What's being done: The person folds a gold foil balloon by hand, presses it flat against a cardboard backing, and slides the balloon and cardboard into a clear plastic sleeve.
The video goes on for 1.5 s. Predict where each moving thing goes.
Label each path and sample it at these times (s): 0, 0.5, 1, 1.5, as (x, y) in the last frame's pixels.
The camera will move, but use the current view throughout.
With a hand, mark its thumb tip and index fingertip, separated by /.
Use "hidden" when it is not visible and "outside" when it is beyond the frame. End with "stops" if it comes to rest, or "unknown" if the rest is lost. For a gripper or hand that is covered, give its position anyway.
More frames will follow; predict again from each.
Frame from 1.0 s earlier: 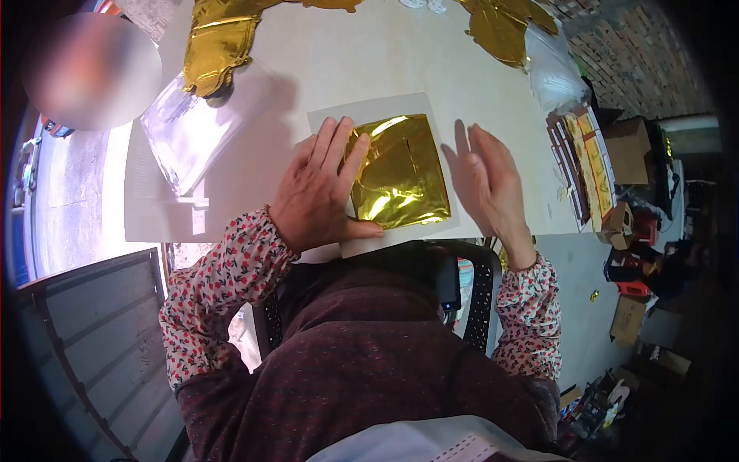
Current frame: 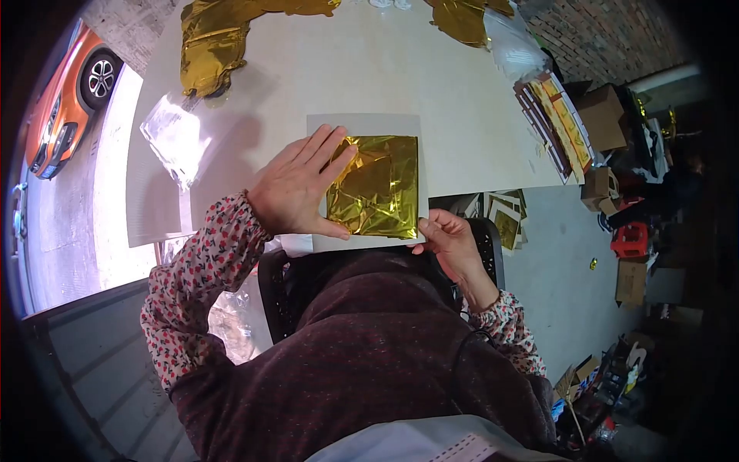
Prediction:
folded gold foil balloon: (374, 186) (378, 204) (380, 203) (393, 196)
grey cardboard backing sheet: (367, 181) (373, 197) (374, 193) (387, 189)
left hand: (340, 229)/(352, 144) (343, 242)/(361, 159) (343, 243)/(360, 160) (336, 235)/(347, 151)
right hand: (423, 216)/(415, 221) (421, 203)/(410, 209) (401, 203)/(391, 201) (415, 205)/(412, 204)

